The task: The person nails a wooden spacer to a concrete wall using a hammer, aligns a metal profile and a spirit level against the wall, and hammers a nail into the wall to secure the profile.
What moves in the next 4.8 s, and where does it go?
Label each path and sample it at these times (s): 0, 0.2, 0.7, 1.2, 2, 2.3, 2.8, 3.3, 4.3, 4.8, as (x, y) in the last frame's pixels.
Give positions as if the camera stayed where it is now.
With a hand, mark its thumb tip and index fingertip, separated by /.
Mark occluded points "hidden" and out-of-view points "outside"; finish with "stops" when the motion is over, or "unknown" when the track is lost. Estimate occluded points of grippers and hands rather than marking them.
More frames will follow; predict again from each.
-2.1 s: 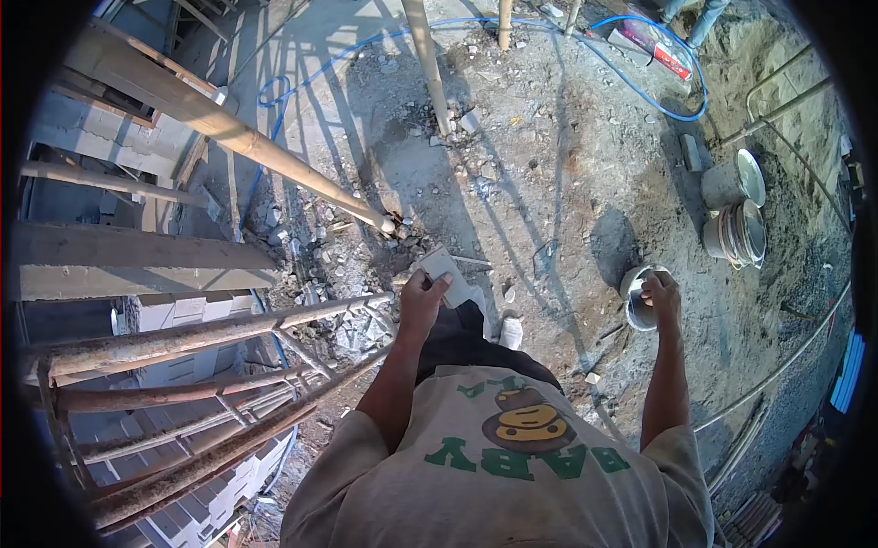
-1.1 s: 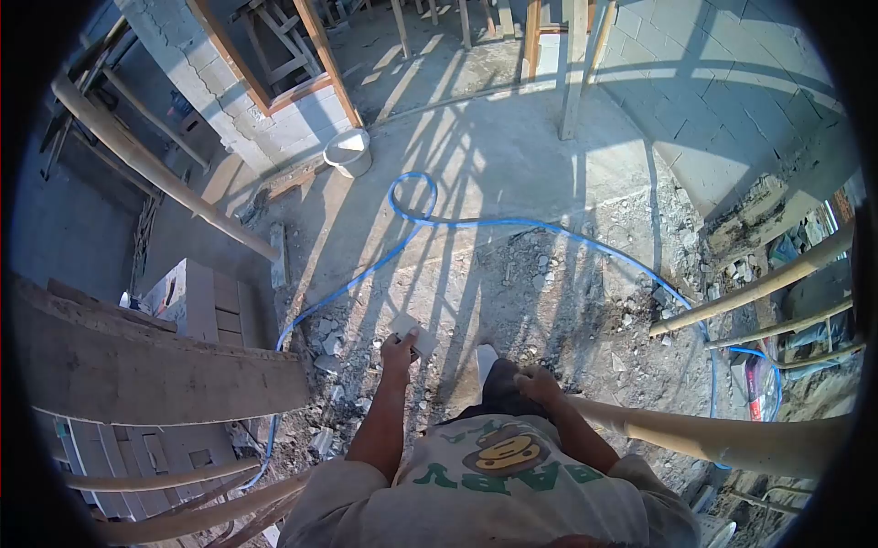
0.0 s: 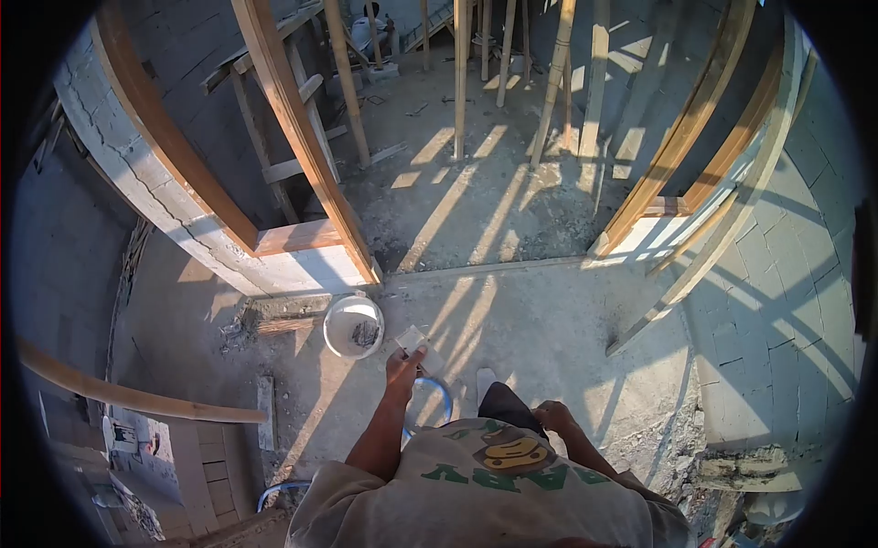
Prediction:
small wooden spacer block: (412, 341) (436, 296) (420, 187) (415, 129) (394, 67) (396, 60) (406, 53) (395, 55) (416, 89) (418, 91)
claw hammer with pale flat handle: (418, 108) (418, 108) (418, 108) (418, 108) (418, 108) (418, 108) (418, 108) (418, 108) (421, 119) (441, 112)
left hand: (424, 347)/(420, 344) (444, 301)/(441, 305) (420, 183)/(419, 186) (417, 126)/(415, 131) (394, 63)/(395, 68) (396, 57)/(396, 61) (406, 51)/(406, 55) (396, 53)/(395, 57) (416, 87)/(416, 91) (418, 89)/(418, 93)
right hand: (535, 408)/(537, 412) (547, 309)/(548, 314) (477, 222)/(480, 226) (453, 134)/(458, 142) (419, 68)/(421, 72) (418, 69)/(422, 74) (438, 55)/(442, 58) (432, 66)/(434, 70) (418, 113)/(418, 114) (439, 102)/(439, 103)

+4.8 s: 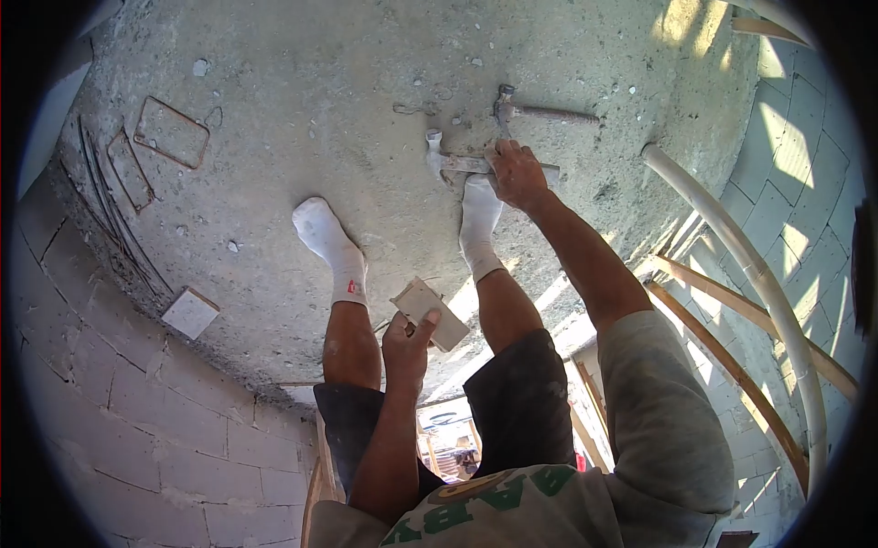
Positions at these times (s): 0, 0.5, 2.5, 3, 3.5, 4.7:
small wooden spacer block: (431, 312) (443, 309) (184, 480) hidden hidden hidden
claw hammer with dark round handle: (543, 112) (535, 110) (555, 537) hidden hidden hidden
left hand: (432, 312)/(428, 308) (447, 307)/(441, 306) (186, 492)/(177, 466) unknown
right hand: (492, 175)/(489, 153) (535, 111)/(534, 101) outside/(557, 517) unknown

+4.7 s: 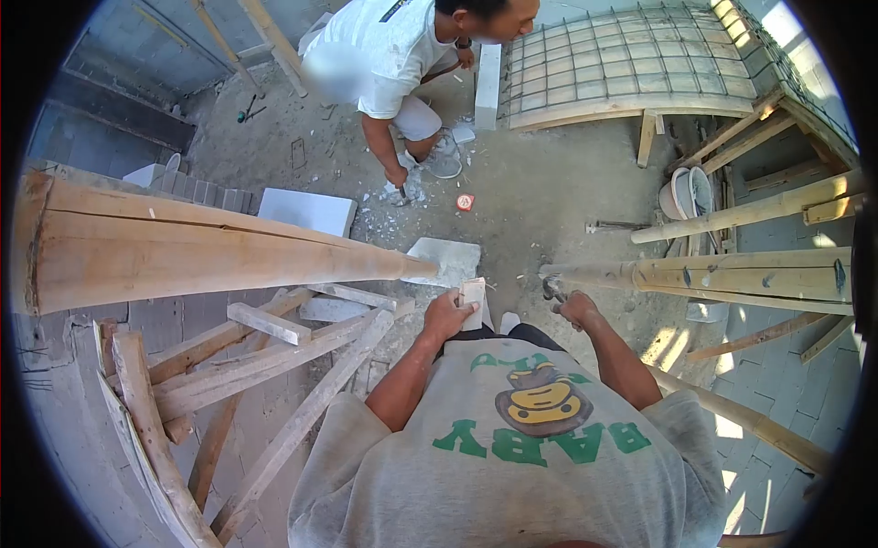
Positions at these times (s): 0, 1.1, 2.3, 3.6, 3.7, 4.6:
small wooden spacer block: (471, 301) (375, 154) (208, 126) (142, 135) (141, 138) (174, 177)
claw hammer with dark round handle: (560, 297) (535, 144) (259, 66) (138, 126) (138, 128) (151, 157)
left hand: (473, 306)/(462, 297) (375, 146)/(370, 155) (205, 121)/(206, 127) (139, 134)/(142, 136) (138, 137)/(141, 140) (172, 176)/(173, 178)
right hand: (549, 311)/(566, 320) (538, 147)/(534, 144) (261, 71)/(268, 68) (139, 130)/(141, 131) (140, 131)/(141, 132) (153, 155)/(153, 157)

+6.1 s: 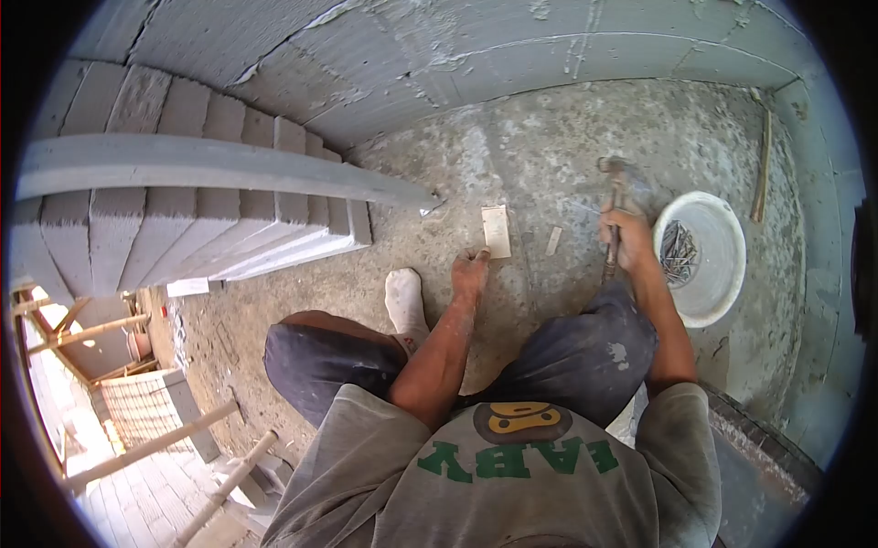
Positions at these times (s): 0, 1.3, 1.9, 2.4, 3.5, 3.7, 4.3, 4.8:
claw hammer with dark round handle: (613, 219) (582, 247) stops
left hand: (489, 249)/(486, 254) (264, 152)/(229, 132) (115, 146)/(130, 144) (86, 84)/(99, 91) unknown
right hand: (609, 219)/(607, 209) (472, 144)/(454, 132) (384, 215)/(398, 183) (381, 181)/(402, 148) (435, 125)/(457, 121) (434, 127)/(454, 124) (438, 113)/(455, 113) (435, 114)/(451, 111)

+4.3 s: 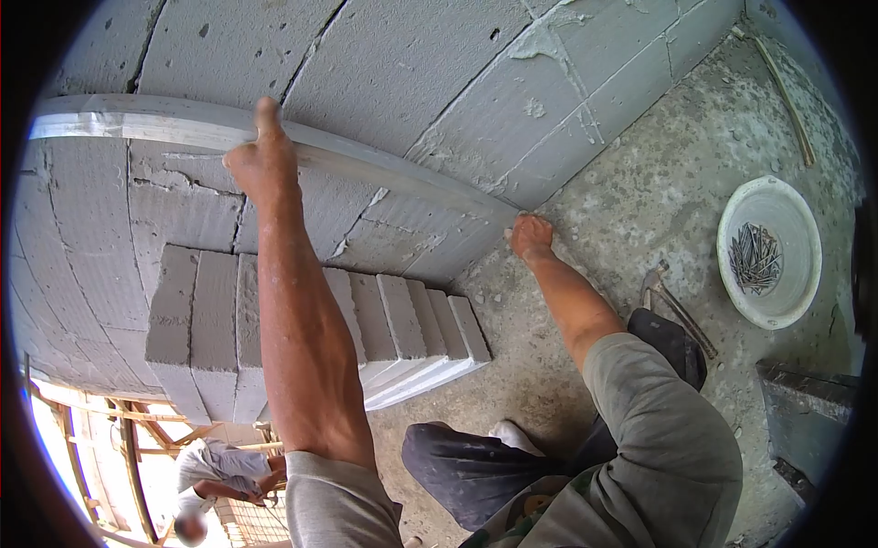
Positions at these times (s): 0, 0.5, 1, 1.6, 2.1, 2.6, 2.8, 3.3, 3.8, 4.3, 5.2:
small wooden spacer block: (597, 311) (597, 311) (597, 311) (597, 311) (587, 306) (585, 238) (574, 224) (579, 238) (574, 237) (535, 196) (509, 198)
long metal profile: (219, 126) (229, 124) (287, 139) (331, 151) (295, 149) (302, 157) (293, 162) (321, 166) (321, 162) (295, 155) (285, 137)
left hand: (269, 101)/(262, 141) (187, 79)/(162, 120) (188, 79)/(149, 138) (195, 80)/(166, 129) (201, 92)/(159, 139) (210, 75)/(180, 134) (202, 86)/(173, 137) (192, 91)/(164, 143) (207, 75)/(163, 117) (201, 86)/(194, 123) (211, 86)/(167, 134)
right hand: (507, 231)/(521, 225) (505, 233)/(517, 225) (511, 233)/(522, 221) (585, 242)/(593, 242) (580, 312)/(595, 293) (575, 231)/(597, 218) (569, 213)/(586, 214) (619, 207)/(630, 211) (571, 233)/(599, 222) (548, 201)/(547, 190) (521, 219)/(522, 193)

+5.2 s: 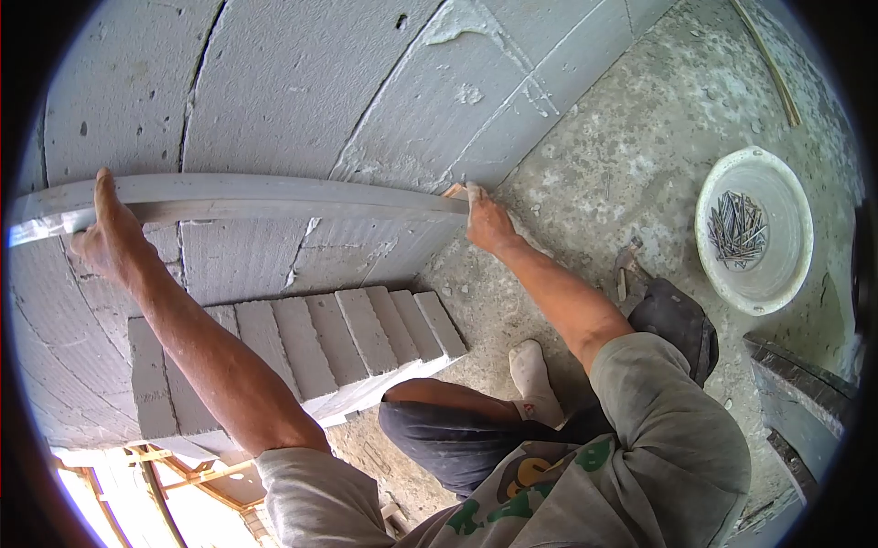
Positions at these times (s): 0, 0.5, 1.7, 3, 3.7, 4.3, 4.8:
long metal profile: (199, 196) (211, 198) (222, 211) (233, 205) (241, 204) stops
left hand: (111, 175)/(92, 228) (108, 166)/(89, 218) (103, 188)/(105, 209) (98, 182)/(109, 204) (94, 185)/(101, 207) (94, 185)/(99, 210) (92, 186)/(101, 214)
right hand: (473, 212)/(471, 183) (455, 222)/(468, 183) (455, 224)/(460, 191) (461, 222)/(474, 193) (469, 220)/(476, 197) (457, 219)/(464, 190) (458, 220)/(463, 190)

